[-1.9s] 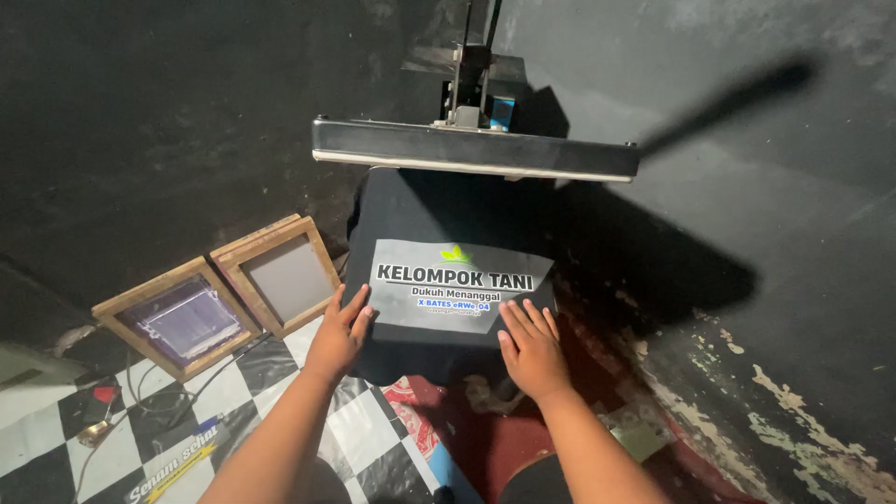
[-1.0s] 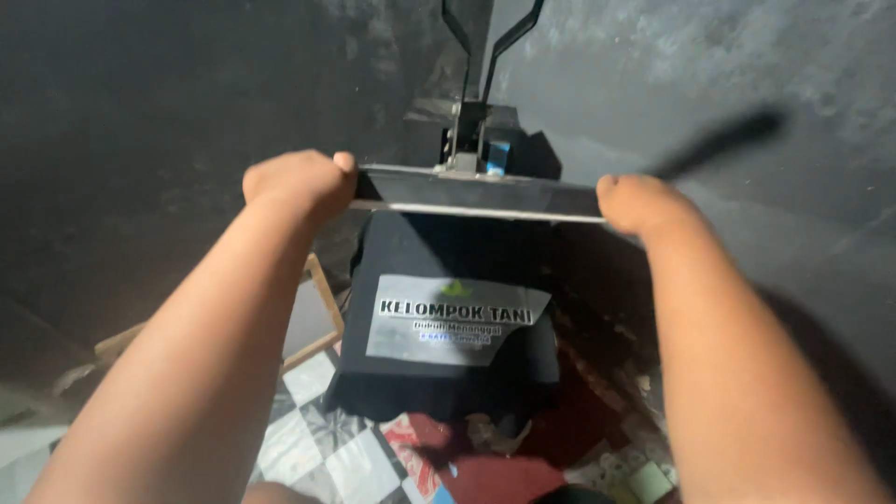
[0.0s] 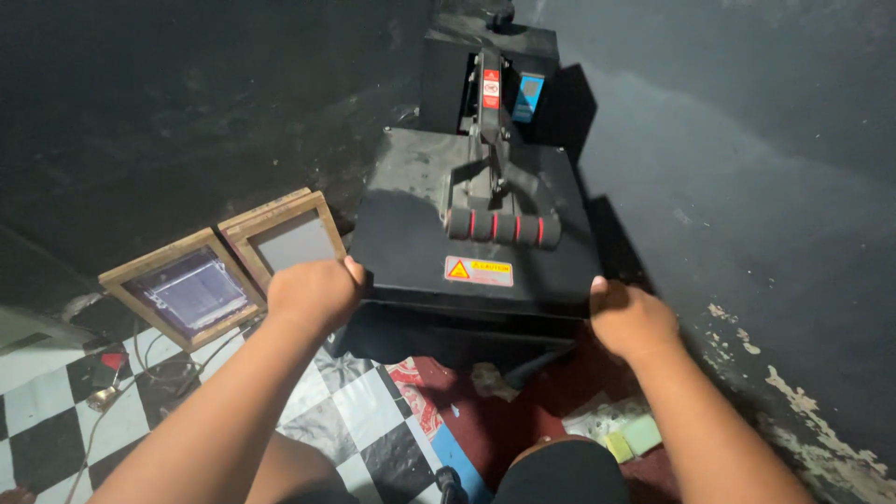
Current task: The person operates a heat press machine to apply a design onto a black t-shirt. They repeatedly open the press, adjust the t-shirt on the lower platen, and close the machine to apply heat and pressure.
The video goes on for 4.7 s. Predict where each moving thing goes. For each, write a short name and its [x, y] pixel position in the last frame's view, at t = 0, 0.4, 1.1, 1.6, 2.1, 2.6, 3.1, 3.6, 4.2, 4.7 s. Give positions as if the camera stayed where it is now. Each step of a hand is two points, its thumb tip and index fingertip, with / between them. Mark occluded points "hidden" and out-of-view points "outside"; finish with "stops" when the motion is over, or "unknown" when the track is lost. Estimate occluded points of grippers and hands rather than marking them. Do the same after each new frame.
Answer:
left hand: [349, 259]/[335, 291] [348, 281]/[341, 308] [353, 285]/[342, 310] [418, 252]/[399, 231] [413, 254]/[400, 240] stops
right hand: [595, 277]/[603, 309] [587, 298]/[595, 324] [584, 301]/[593, 308] [539, 267]/[546, 244] [537, 268]/[538, 251] [535, 273]/[537, 257] [536, 274]/[538, 260] [535, 276]/[535, 259] [534, 271]/[534, 259] [541, 271]/[538, 263]

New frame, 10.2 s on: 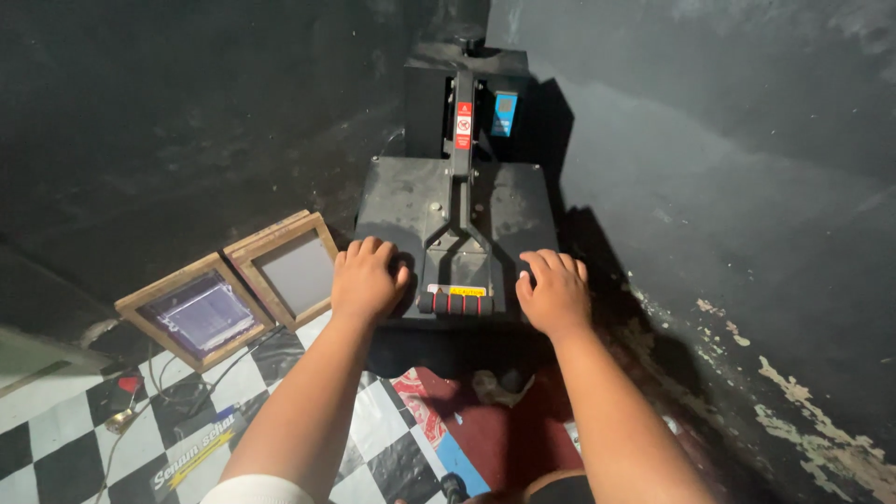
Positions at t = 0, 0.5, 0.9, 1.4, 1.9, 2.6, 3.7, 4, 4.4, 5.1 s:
left hand: [404, 270]/[393, 260] [401, 269]/[390, 262] [397, 266]/[387, 261] [396, 265]/[384, 261] [398, 266]/[383, 241] [416, 275]/[404, 272] [398, 270]/[385, 263] [396, 272]/[384, 266] [397, 269]/[378, 256] [394, 260]/[358, 243]
right hand: [524, 276]/[523, 258] [524, 275]/[523, 266] [522, 274]/[522, 259] [522, 274]/[522, 258] [522, 274]/[522, 257] [518, 269]/[520, 248] [421, 316]/[440, 308] [423, 314]/[440, 303] [452, 319]/[458, 303] [453, 312]/[455, 302]

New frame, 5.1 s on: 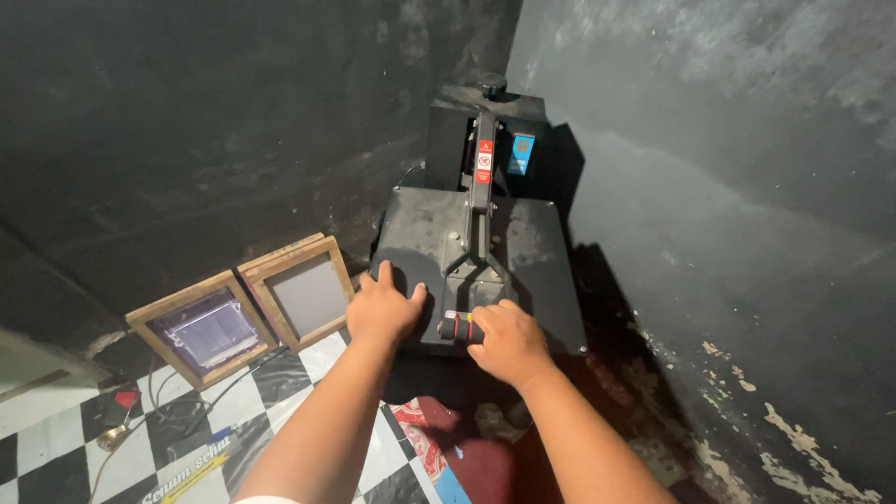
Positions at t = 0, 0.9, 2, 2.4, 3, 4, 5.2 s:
black heat press upper platen with handle: [476, 266] [473, 266] [472, 265] [472, 266] [470, 269] [476, 257] [508, 181]
left hand: [421, 285]/[386, 268] [429, 300]/[420, 279] [422, 308]/[406, 278] [420, 308]/[406, 278] [417, 306]/[405, 279] [415, 294]/[409, 271] [365, 151]/[362, 142]
right hand: [475, 339]/[478, 329] [478, 351]/[488, 328] [485, 341]/[494, 331] [486, 343]/[493, 331] [485, 346]/[494, 329] [584, 330]/[579, 298] [675, 190]/[667, 174]

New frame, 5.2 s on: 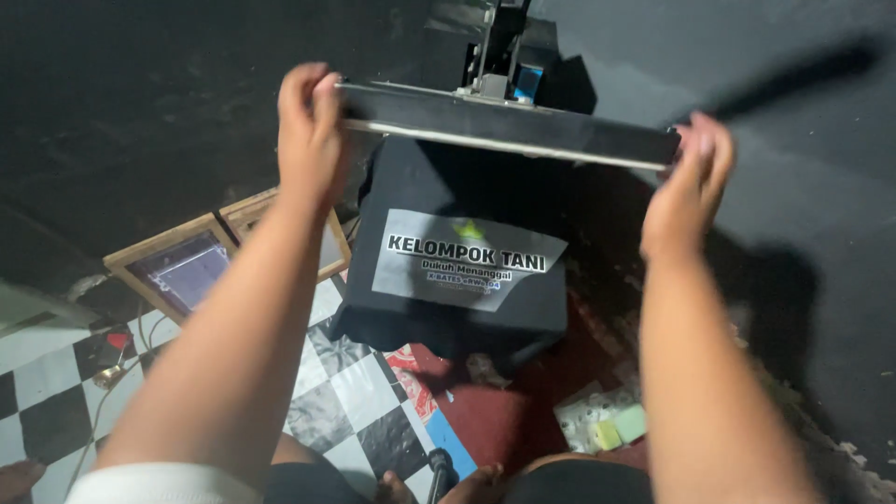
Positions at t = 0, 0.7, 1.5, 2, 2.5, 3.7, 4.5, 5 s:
black heat press upper platen with handle: [507, 123] [498, 118] [498, 118] [498, 118] [498, 118] [492, 173] [470, 220] [469, 219]
black t-shirt with transfer design: [462, 249] [463, 248] [464, 244] [462, 245] [462, 245] [453, 345] stops
left hand: [327, 84]/[327, 72] [392, 318]/[395, 289] [376, 319]/[394, 295] [379, 311]/[389, 288] [379, 311]/[384, 288] [355, 172]/[341, 196] [348, 275]/[337, 296] [348, 278]/[339, 298]
right hand: [705, 142]/[698, 120] [509, 329]/[503, 299] [509, 342]/[503, 309] [510, 344]/[506, 308] [510, 346]/[506, 309] [618, 207]/[643, 233] [577, 296]/[585, 320] [583, 297]/[585, 317]

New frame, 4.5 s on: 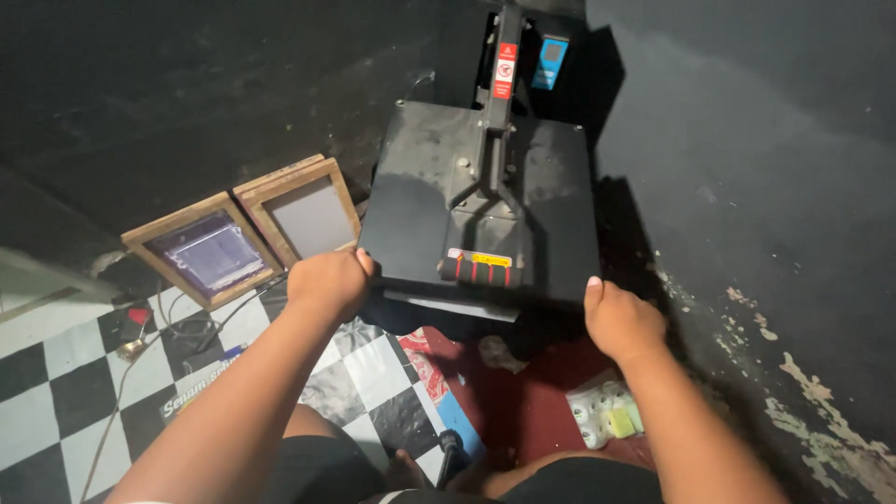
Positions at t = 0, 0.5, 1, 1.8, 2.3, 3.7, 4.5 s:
left hand: [361, 253]/[350, 275] [362, 256]/[352, 276] [373, 256]/[373, 219] [417, 222]/[410, 210] [413, 221]/[407, 212] [412, 222]/[403, 216] [412, 224]/[404, 225]
right hand: [595, 280]/[602, 305] [601, 281]/[602, 302] [597, 285]/[605, 261] [546, 242]/[547, 235] stops

